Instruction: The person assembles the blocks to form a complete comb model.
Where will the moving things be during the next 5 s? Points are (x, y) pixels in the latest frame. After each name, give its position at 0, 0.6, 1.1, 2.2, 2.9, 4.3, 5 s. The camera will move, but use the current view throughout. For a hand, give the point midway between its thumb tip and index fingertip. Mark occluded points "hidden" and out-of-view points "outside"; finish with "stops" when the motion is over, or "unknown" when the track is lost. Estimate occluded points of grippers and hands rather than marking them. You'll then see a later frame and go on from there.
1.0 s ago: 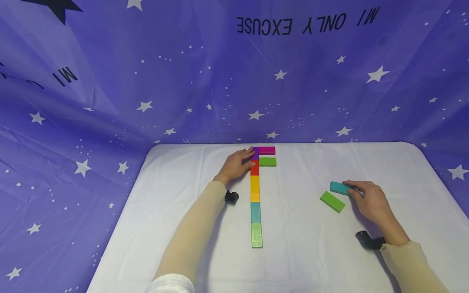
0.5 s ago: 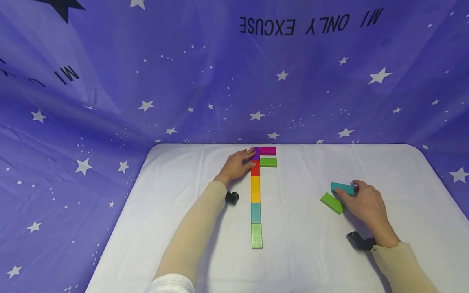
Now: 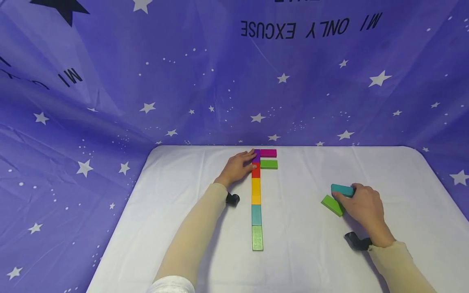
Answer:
teal block: (342, 190) (341, 190) (341, 187) (306, 179) (284, 177) (271, 175) (270, 176)
right hand: (345, 192) (343, 191) (343, 189) (307, 179) (284, 177) (272, 175) (274, 175)

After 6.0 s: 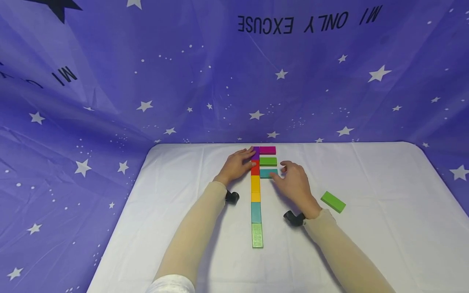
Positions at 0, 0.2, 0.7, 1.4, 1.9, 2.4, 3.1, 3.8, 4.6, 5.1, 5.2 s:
green block: (333, 202) (333, 202) (333, 202) (333, 202) (333, 201) (335, 198) (335, 198) (334, 197) (323, 191) (312, 189) (309, 189)
right hand: (276, 170) (282, 170) (307, 178) (327, 192) (334, 202) (337, 199) (336, 198) (335, 197) (324, 191) (313, 190) (310, 190)

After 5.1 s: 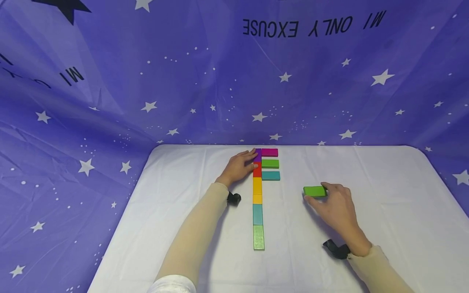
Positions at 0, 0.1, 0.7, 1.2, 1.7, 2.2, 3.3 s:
green block: (314, 191) (312, 191) (295, 190) (284, 189) (277, 190) (273, 190) (272, 190)
right hand: (315, 192) (312, 192) (296, 190) (283, 190) (276, 191) stops

